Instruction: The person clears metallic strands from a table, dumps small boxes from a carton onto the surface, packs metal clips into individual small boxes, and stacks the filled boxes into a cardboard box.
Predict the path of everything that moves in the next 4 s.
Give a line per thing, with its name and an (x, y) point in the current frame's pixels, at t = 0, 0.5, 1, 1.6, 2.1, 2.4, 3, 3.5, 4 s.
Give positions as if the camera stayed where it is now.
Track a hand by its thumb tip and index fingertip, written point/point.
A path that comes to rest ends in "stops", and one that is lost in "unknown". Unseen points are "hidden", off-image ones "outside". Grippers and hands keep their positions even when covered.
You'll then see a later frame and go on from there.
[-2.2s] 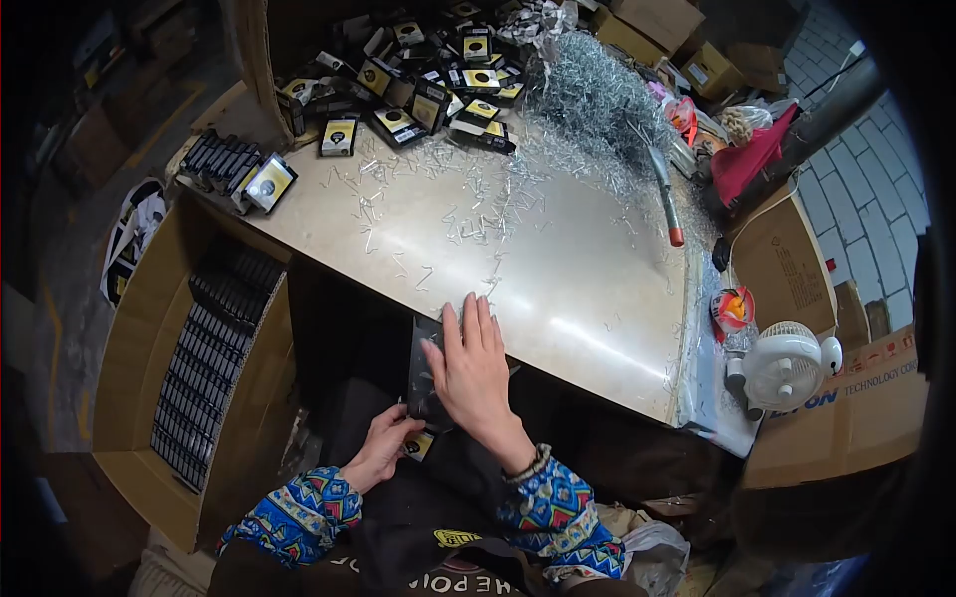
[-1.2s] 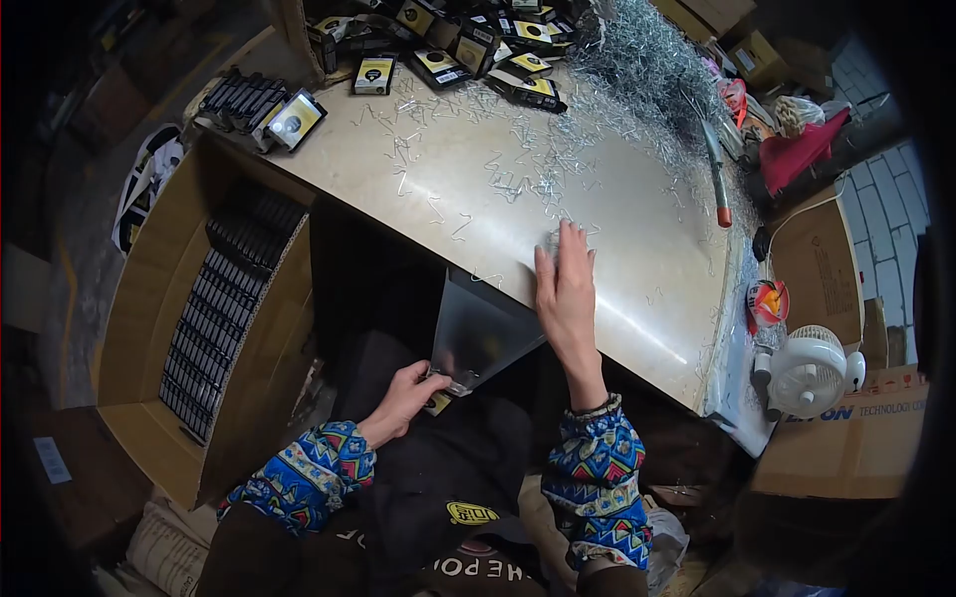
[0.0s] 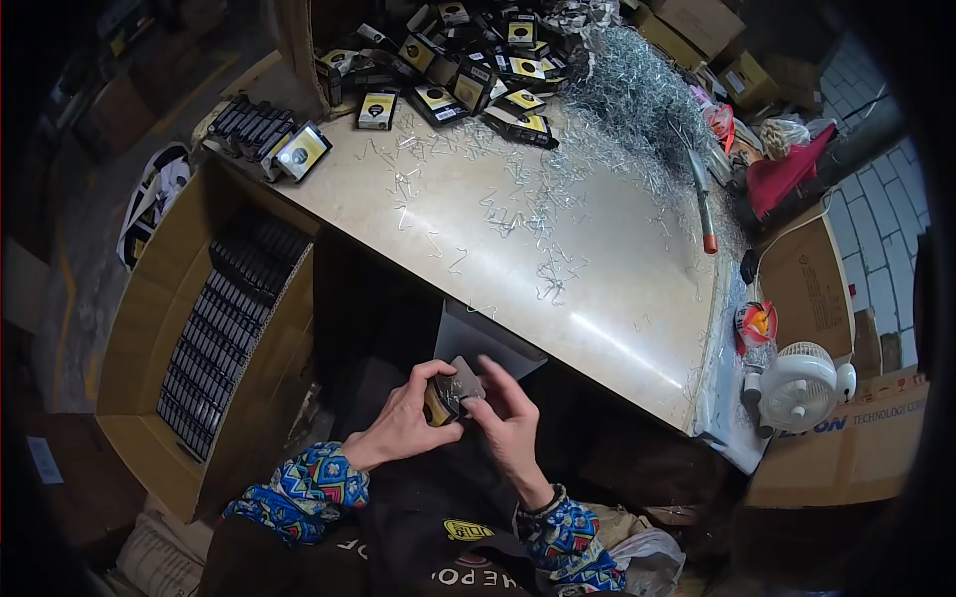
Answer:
small black and yellow box: (447, 397) (450, 388) (452, 387) (447, 381) (447, 345) (347, 162) (304, 164) stops
small black and yellow box: (376, 110) (376, 110) (376, 110) (376, 110) (376, 110) (376, 110) (375, 93) (394, 164) (376, 372)
bunch of silver metal clips: hidden hidden hidden hidden hidden (532, 193) (551, 181) (586, 245) (539, 256)
left hand: (455, 429)/(446, 370) (456, 407)/(451, 359) (461, 402)/(446, 360) (459, 398)/(439, 360) (484, 371)/(452, 327) (379, 179)/(349, 153) (396, 116)/(383, 84) (404, 183)/(387, 128) (368, 353)/(382, 340)
right hand: (468, 403)/(483, 361) (458, 400)/(462, 376) (472, 384)/(471, 370) (461, 391)/(459, 374) (517, 371)/(544, 317) (518, 284)/(540, 240) (505, 199)/(513, 166) (635, 209)/(639, 196) (554, 255)/(557, 226)

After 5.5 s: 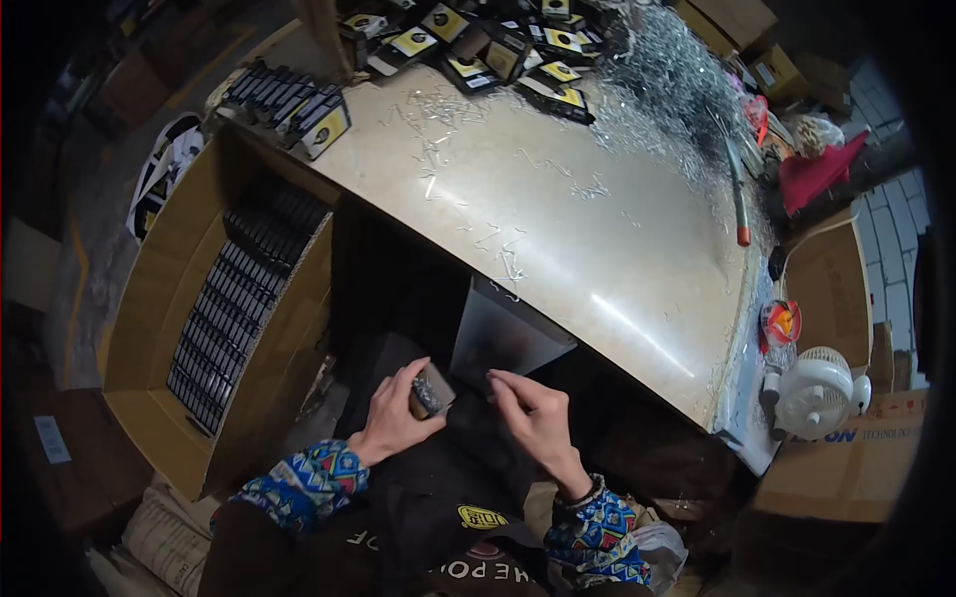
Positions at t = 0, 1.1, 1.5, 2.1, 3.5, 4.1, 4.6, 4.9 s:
small black and yellow box: (429, 394) (480, 352) (478, 354) (475, 349) hidden (346, 140) stops
small black and yellow box: (469, 72) (469, 72) (469, 72) (469, 72) (481, 80) (480, 135) (408, 255) (401, 278)
bunch of silver metal clips: hidden hidden hidden hidden (638, 122) (642, 164) (622, 162) (590, 200)
left hand: (433, 419)/(423, 363) (489, 378)/(478, 318) (487, 373)/(477, 322) (477, 370)/(472, 325) (460, 89)/(468, 62) (486, 162)/(477, 141) (407, 219)/(425, 227) (397, 244)/(419, 252)
right hand: (492, 395)/(488, 379) (501, 369)/(500, 346) (498, 366)/(498, 344) (492, 365)/(491, 345) (603, 139)/(609, 121) (630, 177)/(634, 166) (623, 170)/(627, 156) (596, 217)/(597, 193)

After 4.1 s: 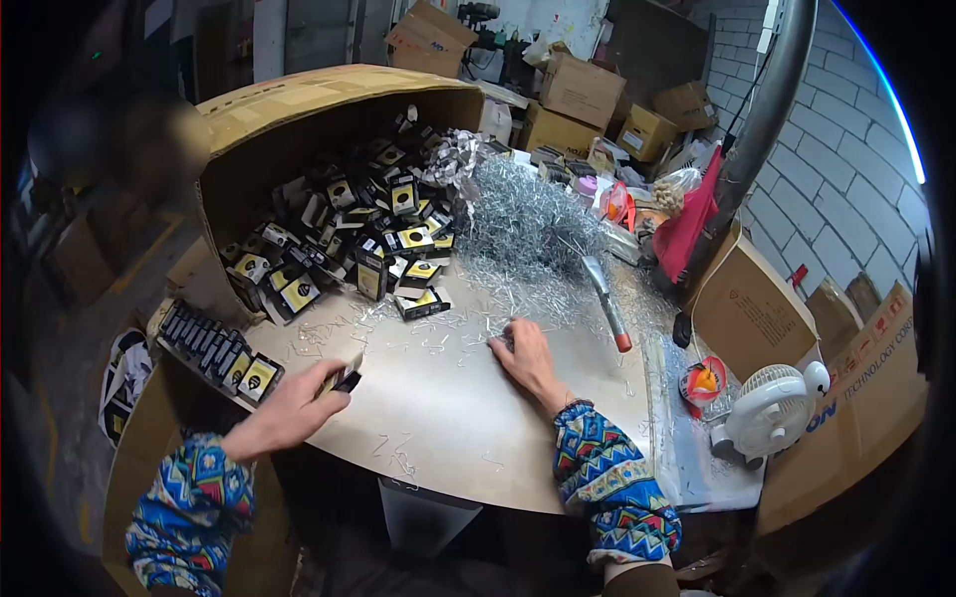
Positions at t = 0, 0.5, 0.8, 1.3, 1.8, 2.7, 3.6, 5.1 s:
small black and yellow box: (338, 382) (317, 475) (320, 489) (340, 513) (360, 550) (409, 572) (422, 564) (444, 508)
bunch of silver metal clips: (505, 327) (484, 336) (461, 384) (427, 393) (412, 433) (419, 552) (430, 546) (454, 500)
left hand: (345, 404)/(342, 381) (309, 450)/(328, 450) (311, 466)/(332, 467) (329, 486)/(349, 489) (350, 532)/(360, 529) (404, 557)/(412, 550) (413, 536)/(425, 544) (442, 531)/(427, 480)
right hand: (497, 344)/(500, 331) (485, 344)/(486, 329) (467, 399)/(463, 377) (449, 362)/(451, 337) (419, 420)/(420, 384) (438, 375)/(428, 356) (401, 557)/(393, 549) (465, 506)/(463, 499)

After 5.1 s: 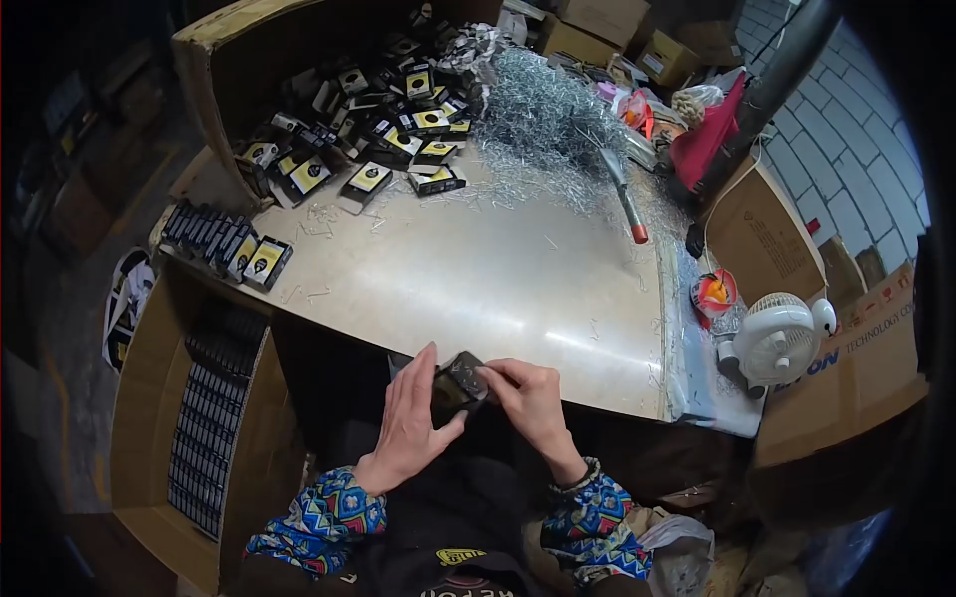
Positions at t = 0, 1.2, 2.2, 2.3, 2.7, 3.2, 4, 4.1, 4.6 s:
small black and yellow box: (242, 255) (242, 255) (242, 255) (262, 258) (270, 223) stops
small black and yellow box: (457, 387) (430, 402) (252, 333) (238, 298) (234, 245) (242, 258) stops
small black and yellow box: (436, 181) (436, 181) (436, 181) (436, 181) (436, 181) (445, 179) (412, 202) (393, 249) (379, 457)
bunch of silver metal clips: hidden hidden hidden hidden hidden (549, 180) (504, 269) (493, 288) (469, 278)
left hand: (454, 413)/(441, 350) (449, 418)/(426, 375) (238, 323)/(229, 309) (224, 283)/(214, 270) (228, 250)/(223, 235) (449, 191)/(444, 176) (424, 211)/(402, 187) (409, 223)/(402, 230) (377, 442)/(382, 431)
right hand: (480, 382)/(478, 376) (452, 411)/(448, 390) (255, 257)/(263, 223) (267, 281)/(271, 237) (274, 287)/(284, 235) (520, 200)/(526, 183) (500, 307)/(505, 279) (498, 315)/(495, 288) (438, 294)/(448, 263)

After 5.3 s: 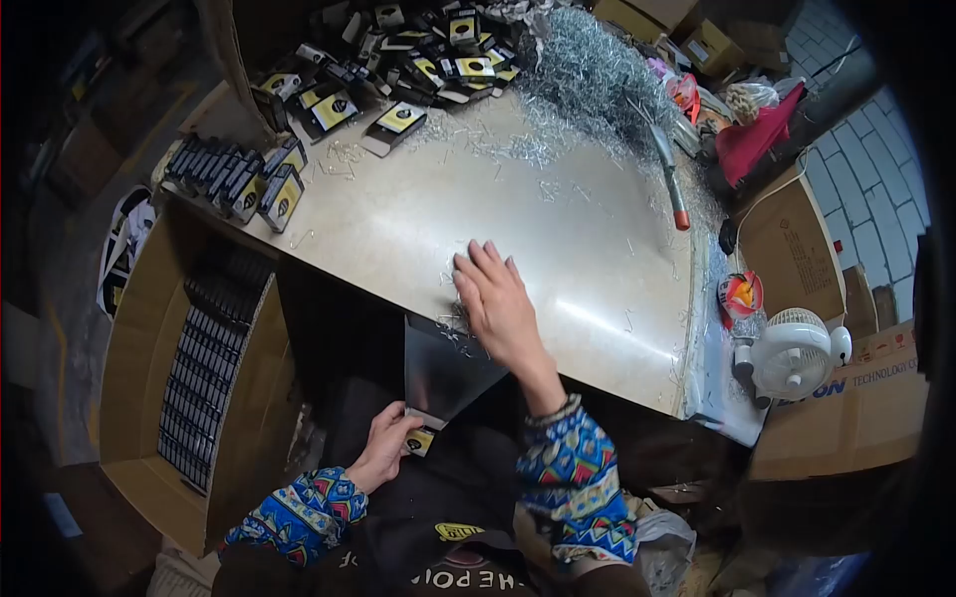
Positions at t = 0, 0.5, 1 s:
small black and yellow box: (420, 437) (419, 437) (396, 435)
bunch of silver metal clips: (462, 328) (426, 410) (400, 426)
left hand: (418, 421)/(422, 413) (414, 427)/(417, 411) (404, 457)/(393, 411)
right hand: (457, 284)/(460, 258) (456, 398)/(449, 369) (418, 448)/(402, 426)

